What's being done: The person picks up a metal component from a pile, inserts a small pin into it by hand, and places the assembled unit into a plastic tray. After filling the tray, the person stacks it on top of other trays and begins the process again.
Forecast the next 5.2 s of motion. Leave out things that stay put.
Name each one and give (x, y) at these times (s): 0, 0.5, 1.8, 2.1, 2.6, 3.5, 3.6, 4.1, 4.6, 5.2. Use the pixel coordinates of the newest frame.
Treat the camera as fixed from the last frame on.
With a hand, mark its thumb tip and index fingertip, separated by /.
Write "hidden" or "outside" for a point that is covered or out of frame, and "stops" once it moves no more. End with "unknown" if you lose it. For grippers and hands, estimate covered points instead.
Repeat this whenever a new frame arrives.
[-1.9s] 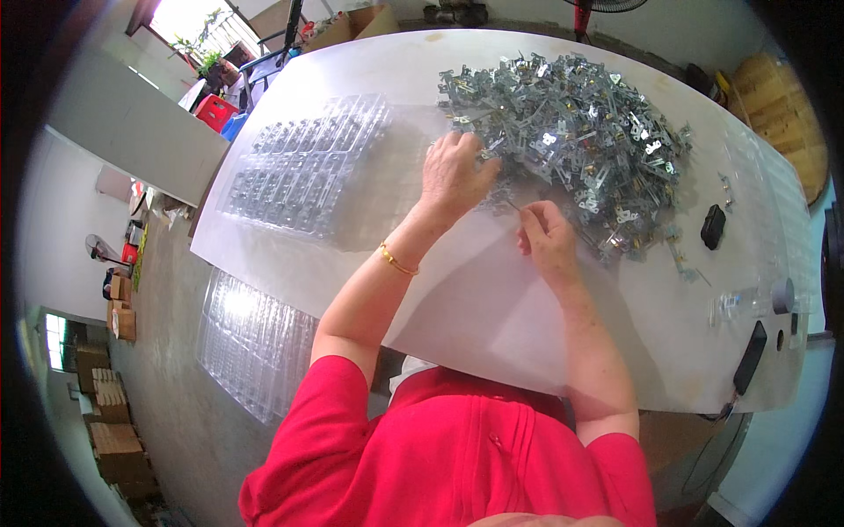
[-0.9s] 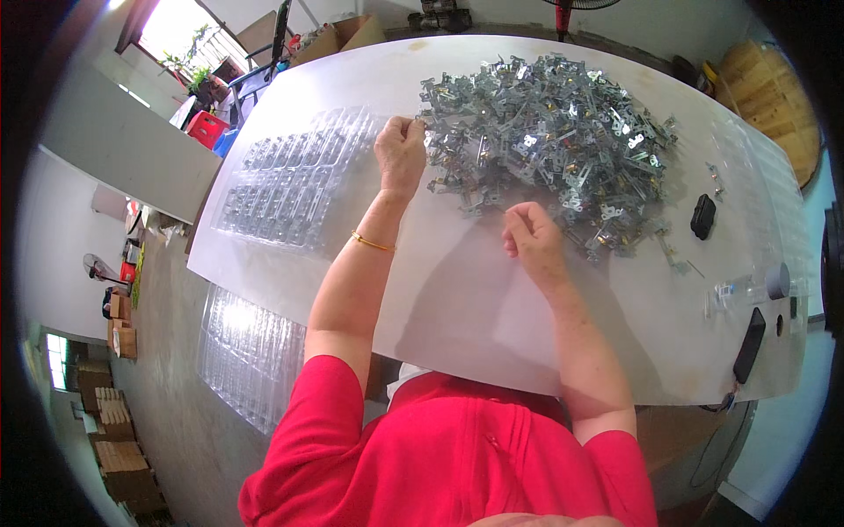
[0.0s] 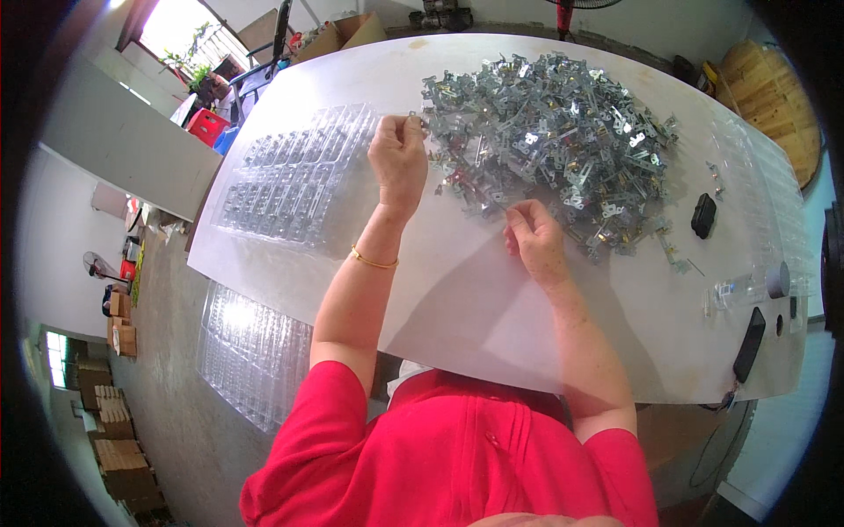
metal bracket with brass fitting: (425, 126) (431, 140) (441, 165) (435, 161) (429, 149) (447, 159) (448, 161) (436, 153) (483, 203) (510, 205)
thin metal pin: (502, 208) (501, 207) (502, 207) (503, 206) (503, 207) (506, 204) (506, 204) (512, 200) (514, 197) (517, 195)
left hand: (415, 118)/(419, 127) (424, 142)/(424, 151) (433, 167)/(426, 173) (429, 164)/(427, 172) (417, 146)/(420, 157) (428, 157)/(423, 164) (434, 158)/(430, 166) (417, 166)/(423, 173) (458, 199)/(461, 211) (501, 217)/(498, 202)
right hand: (510, 211)/(507, 216) (510, 210)/(508, 217) (510, 209)/(508, 217) (511, 209)/(509, 217) (510, 210)/(508, 217) (513, 205)/(511, 213) (514, 205)/(512, 212) (518, 204)/(514, 207) (524, 200)/(519, 201) (524, 199)/(521, 201)

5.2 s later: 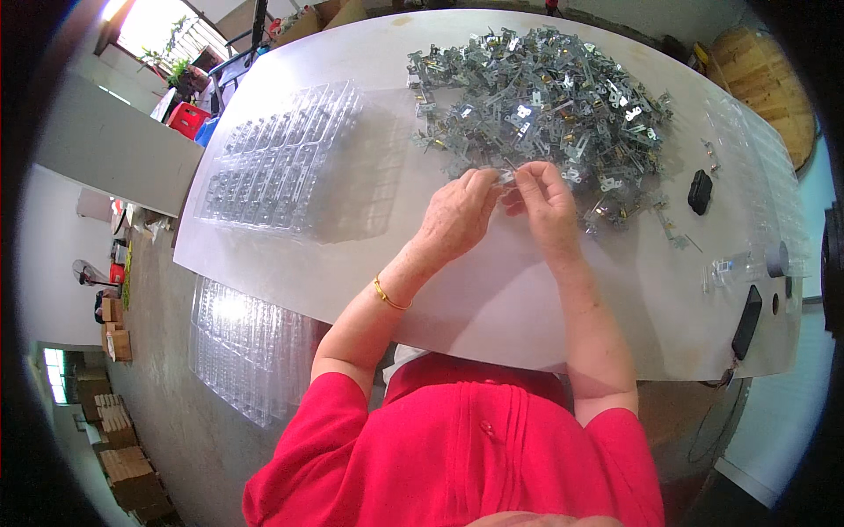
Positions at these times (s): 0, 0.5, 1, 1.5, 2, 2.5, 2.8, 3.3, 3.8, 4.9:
metal bracket with brass fitting: (505, 179) (481, 175) (483, 177) (486, 184) (493, 192) (475, 175) (477, 177) (483, 183) (489, 194) (489, 188)
thin metal pin: (512, 169) (508, 173) (500, 177) (501, 180) (498, 181) (498, 180) (497, 179) (499, 182) (496, 180) (513, 172)
left hand: (495, 192)/(492, 177) (462, 172)/(480, 188) (465, 174)/(480, 190) (472, 184)/(479, 191) (484, 199)/(483, 196) (456, 171)/(473, 188) (458, 173)/(474, 190) (466, 179)/(476, 190) (475, 189)/(481, 201) (455, 172)/(495, 188)
right hand: (519, 173)/(516, 175) (520, 176)/(519, 181) (510, 183)/(509, 189) (506, 186)/(509, 186) (507, 185)/(510, 184) (509, 185)/(511, 188) (506, 187)/(510, 192) (507, 189)/(509, 193) (513, 190)/(504, 187) (519, 181)/(517, 178)

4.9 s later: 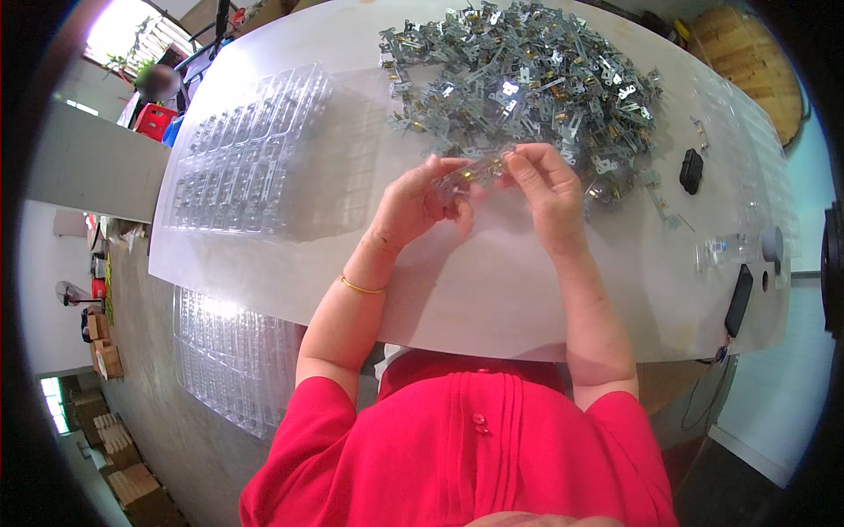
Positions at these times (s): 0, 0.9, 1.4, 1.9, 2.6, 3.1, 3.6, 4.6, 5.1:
metal bracket with brass fitting: (475, 173) (451, 186) (452, 185) (467, 182) (452, 176) (453, 178) (471, 182) (478, 181) (483, 188)
thin metal pin: (501, 154) (472, 169) (473, 170) (474, 176) (488, 163) (477, 167) (482, 173) (483, 169) (498, 158)
left hand: (437, 157)/(481, 171) (444, 161)/(463, 177) (447, 162)/(464, 183) (458, 170)/(465, 187) (443, 159)/(459, 180) (441, 158)/(459, 180) (458, 174)/(466, 193) (476, 191)/(474, 190) (472, 207)/(492, 183)
right hand: (508, 164)/(506, 161) (486, 175)/(485, 179) (486, 174)/(486, 181) (486, 176)/(491, 174) (502, 165)/(502, 165) (488, 174)/(490, 179) (492, 179)/(495, 175) (490, 173)/(486, 177) (507, 160)/(505, 163)

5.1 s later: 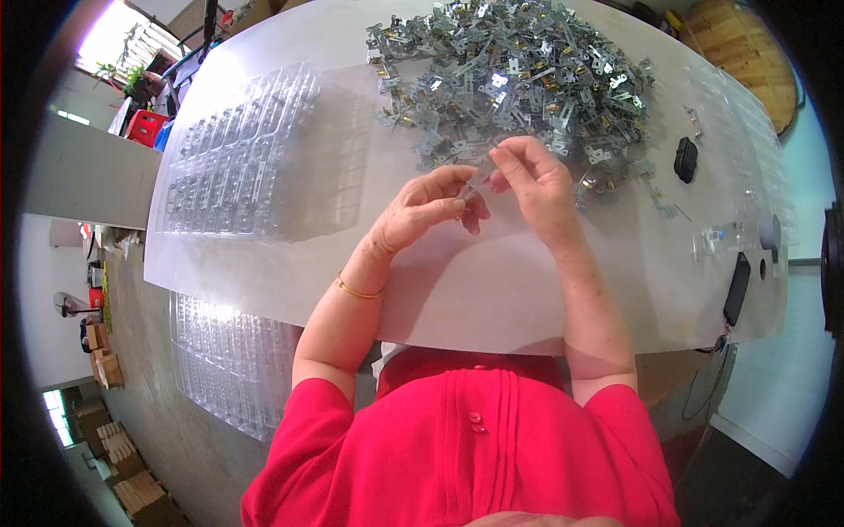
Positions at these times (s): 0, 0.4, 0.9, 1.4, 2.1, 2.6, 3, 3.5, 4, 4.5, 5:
metal bracket with brass fitting: (475, 182) (458, 158) (463, 164) (464, 169) (494, 176) (495, 176) (473, 131) (324, 81) (281, 95) (292, 93) hidden
thin metal pin: (489, 152) (470, 159) (467, 180) (483, 168) (504, 154) (506, 152) (511, 145) (486, 158) (477, 169) stops
left hand: (464, 202)/(483, 177) (458, 184)/(457, 144) (467, 191)/(461, 147) (467, 192)/(463, 148) (483, 209)/(487, 179) (483, 192)/(474, 183) (460, 166)/(450, 158) (317, 107)/(318, 108) (277, 100)/(272, 105) (286, 105)/(279, 107) (283, 108)/(279, 109)
right hand: (499, 153)/(497, 157) (489, 167)/(489, 161) (483, 179)/(489, 180) (483, 179)/(487, 179) (513, 156)/(507, 155) (517, 149)/(513, 150) (534, 146)/(527, 143) (497, 163)/(493, 166) (484, 170)/(484, 173) stops

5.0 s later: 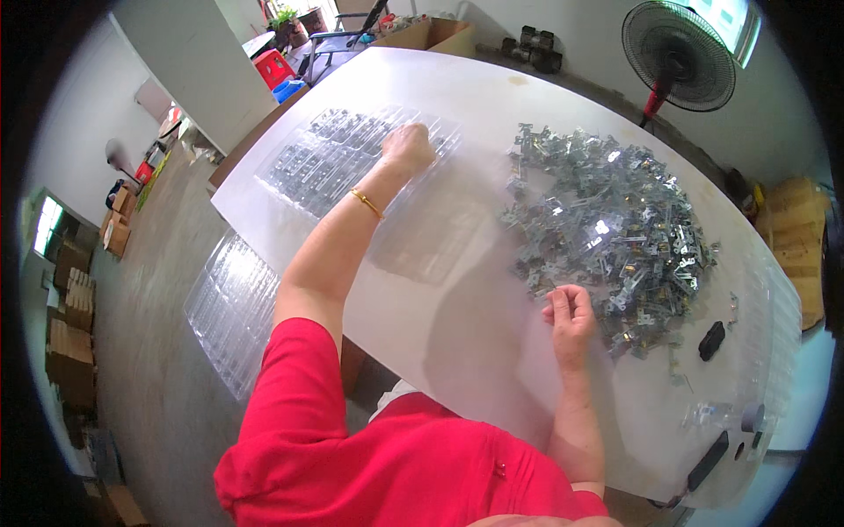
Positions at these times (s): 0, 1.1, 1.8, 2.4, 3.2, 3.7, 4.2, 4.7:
thin metal pin: (551, 289) (570, 281) (566, 279) (557, 282) stops
clear plastic tray: (237, 303) (244, 300) (234, 297) (231, 195) (368, 153) (366, 157) stops
left hand: (424, 148)/(419, 145) (228, 296)/(230, 297) (230, 316)/(229, 315) (215, 234)/(215, 232) (347, 145)/(346, 146) stops
right hand: (559, 291)/(556, 293) (580, 281)/(576, 282) (577, 281)/(572, 284) (564, 282)/(560, 284) (559, 290)/(557, 294) stops

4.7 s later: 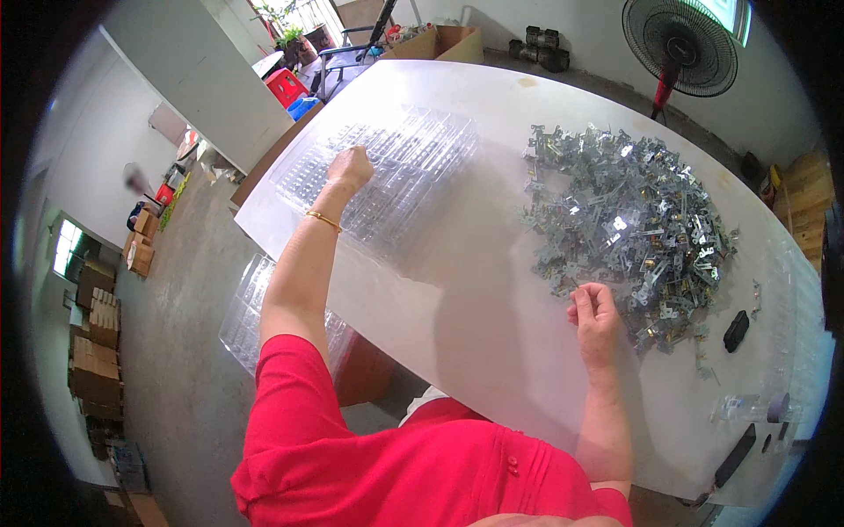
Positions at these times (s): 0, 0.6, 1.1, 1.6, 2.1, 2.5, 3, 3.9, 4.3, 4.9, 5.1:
left hand: (364, 162)/(363, 159) (362, 162)/(363, 161) (364, 162)/(363, 162) (364, 163)/(364, 162) (361, 165)/(362, 162) (328, 146)/(315, 142) (292, 181)/(299, 197) (318, 195)/(322, 195) (318, 195)/(322, 197) (302, 192)/(289, 194) (355, 193)/(340, 169)

